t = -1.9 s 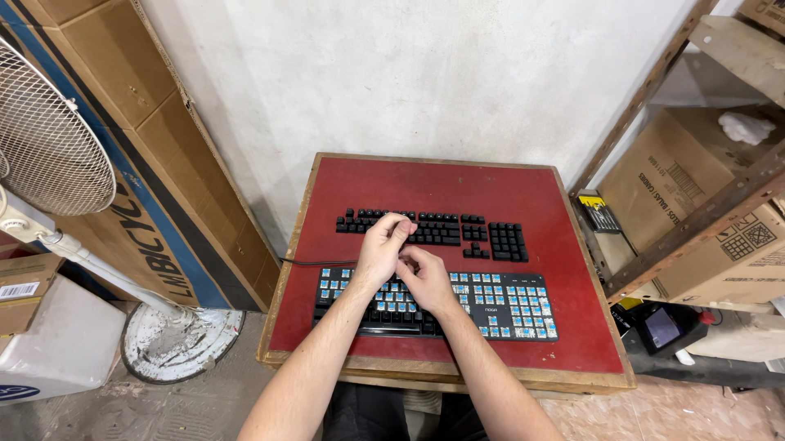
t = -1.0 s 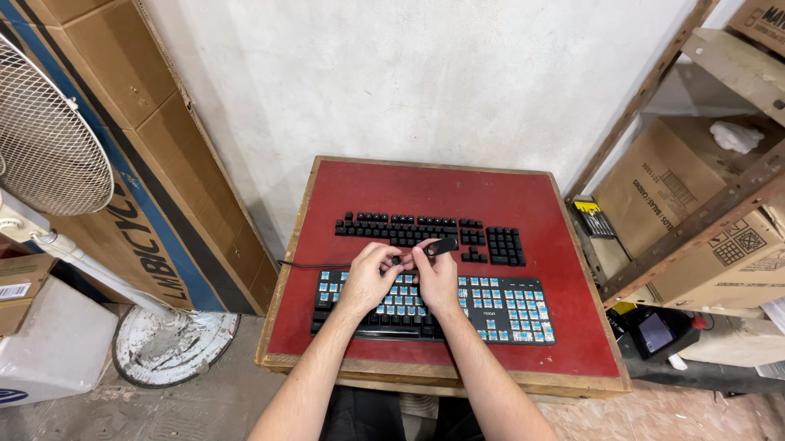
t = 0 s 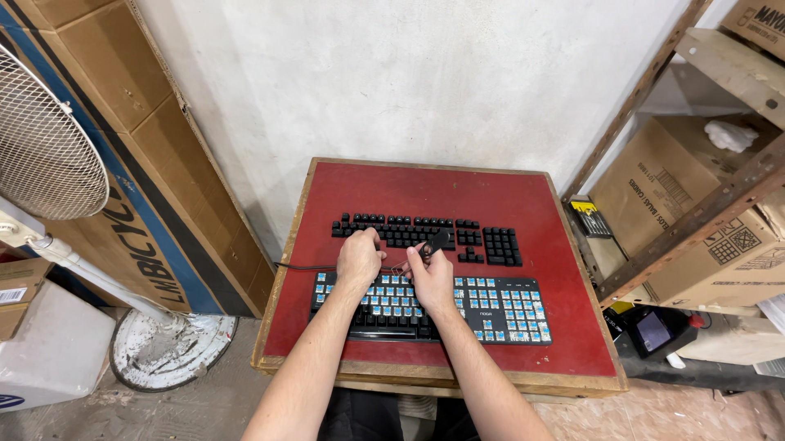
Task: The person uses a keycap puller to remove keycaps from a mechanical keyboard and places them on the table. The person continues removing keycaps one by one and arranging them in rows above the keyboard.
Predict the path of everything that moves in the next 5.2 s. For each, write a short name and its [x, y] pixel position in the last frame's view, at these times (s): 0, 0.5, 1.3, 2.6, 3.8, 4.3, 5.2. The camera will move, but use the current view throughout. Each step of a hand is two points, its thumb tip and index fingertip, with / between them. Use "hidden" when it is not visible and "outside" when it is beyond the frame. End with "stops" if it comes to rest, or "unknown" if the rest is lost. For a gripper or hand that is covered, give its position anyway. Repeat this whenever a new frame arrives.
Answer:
black keycap puller: [433, 244] [431, 244] [431, 244] [438, 243] [399, 244] [362, 263] [356, 282]
left hand: [383, 256]/[378, 244] [377, 248]/[373, 242] [380, 247]/[376, 242] [397, 265]/[402, 260] [415, 235]/[418, 242] [363, 233]/[367, 263] [364, 258]/[363, 285]
right hand: [411, 248]/[410, 254] [411, 247]/[409, 254] [411, 247]/[409, 254] [421, 242]/[413, 250] [390, 267]/[396, 282] [406, 249]/[401, 269] [405, 248]/[400, 268]

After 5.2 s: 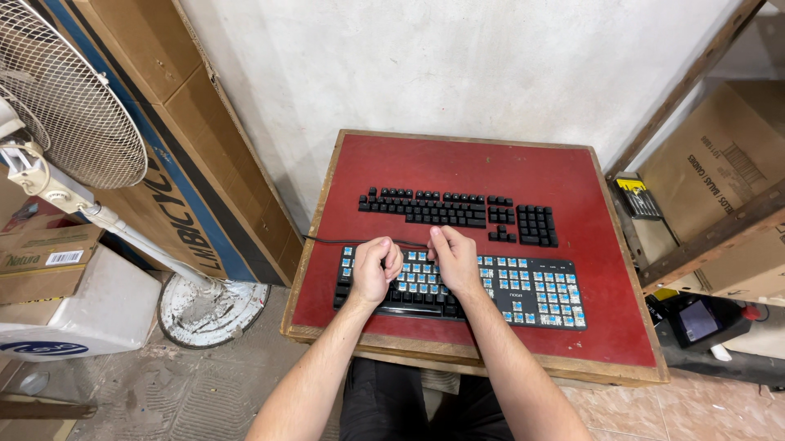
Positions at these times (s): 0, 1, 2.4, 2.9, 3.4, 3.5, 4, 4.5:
black keycap puller: [383, 262] [429, 225] [457, 223] stops
left hand: [391, 238]/[389, 265] [433, 207]/[443, 218] [400, 233]/[400, 222] [395, 228]/[394, 222] [398, 225]/[395, 226] stops
right hand: [434, 228]/[427, 249] [415, 246]/[419, 242] [439, 231]/[438, 237] stops

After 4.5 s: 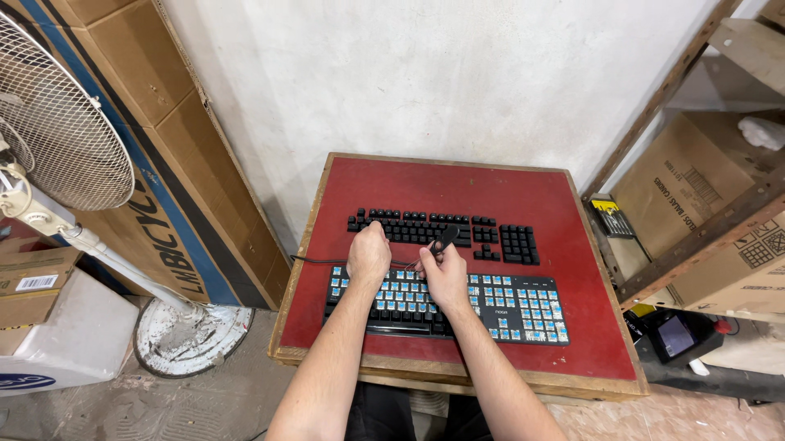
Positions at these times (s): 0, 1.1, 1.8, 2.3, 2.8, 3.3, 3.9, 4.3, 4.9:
black keycap puller: [443, 240] [434, 234] [367, 253] [361, 274] [364, 274] [368, 270] [358, 268] [361, 276] [378, 246]
left hand: [385, 240]/[383, 246] [408, 226]/[404, 224] [366, 224]/[375, 248] [369, 251]/[368, 276] [375, 254]/[371, 277] [380, 248]/[374, 273] [362, 244]/[363, 268] [362, 250]/[368, 273] [379, 218]/[388, 242]
right hand: [424, 249]/[423, 253] [416, 250]/[416, 252] [416, 246]/[410, 255] stops

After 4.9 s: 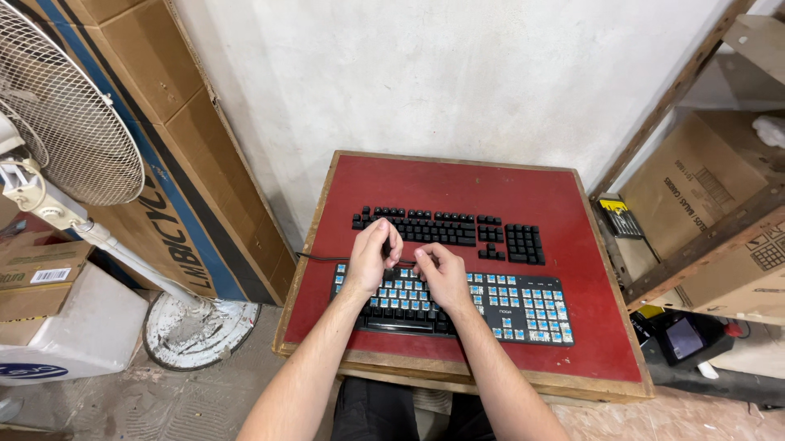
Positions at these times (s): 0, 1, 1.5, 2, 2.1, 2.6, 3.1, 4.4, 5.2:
black keycap puller: [386, 247] [447, 249] [446, 252] [448, 246] [449, 246] [449, 246] [450, 246] [447, 245] [443, 244]
black keycap: hidden [408, 256] [398, 254] [385, 243] [385, 242] [386, 238] [388, 238] hidden hidden
left hand: [388, 219]/[396, 244] [412, 262]/[416, 246] [403, 258]/[402, 246] [385, 248]/[386, 242] [380, 249]/[383, 241] [382, 243]/[379, 241] [385, 241]/[381, 244] [402, 236]/[395, 233] [423, 259]/[425, 243]
right hand: [419, 251]/[414, 257] [428, 250]/[429, 245] [427, 249]/[425, 251] [430, 247]/[429, 251] [430, 247]/[429, 251] [430, 247]/[428, 251] [431, 247]/[429, 252] [425, 250]/[424, 253] [422, 252]/[422, 260]

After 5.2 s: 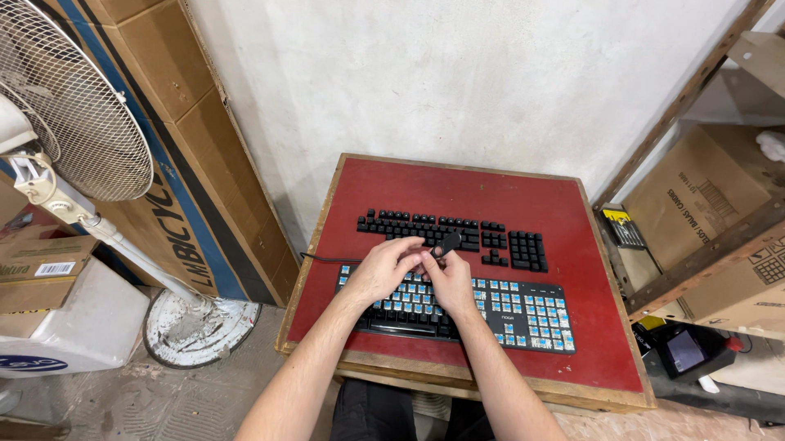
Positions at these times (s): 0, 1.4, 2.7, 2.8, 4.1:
black keycap puller: [444, 246] [361, 278] [448, 248] [450, 258] [445, 259]
black keycap: hidden hidden [404, 262] [405, 262] [378, 241]
left hand: [424, 260]/[426, 244] [362, 254]/[368, 277] [413, 270]/[416, 250] [410, 268]/[415, 252] [374, 246]/[372, 236]

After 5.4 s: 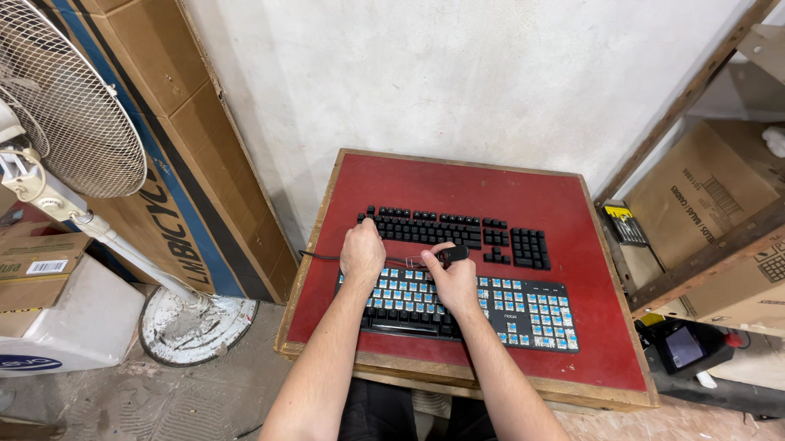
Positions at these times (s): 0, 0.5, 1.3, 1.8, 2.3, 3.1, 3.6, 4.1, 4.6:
black keycap puller: [448, 256] [447, 257] [448, 256] [449, 255] [448, 254] [365, 251] [352, 272] stops
left hand: [377, 238]/[374, 241] [379, 238]/[375, 241] [378, 236]/[377, 243] [379, 236]/[378, 243] [405, 234]/[396, 232] [369, 218]/[369, 247] [351, 235]/[352, 264] [352, 240]/[353, 268] [353, 245]/[355, 272]

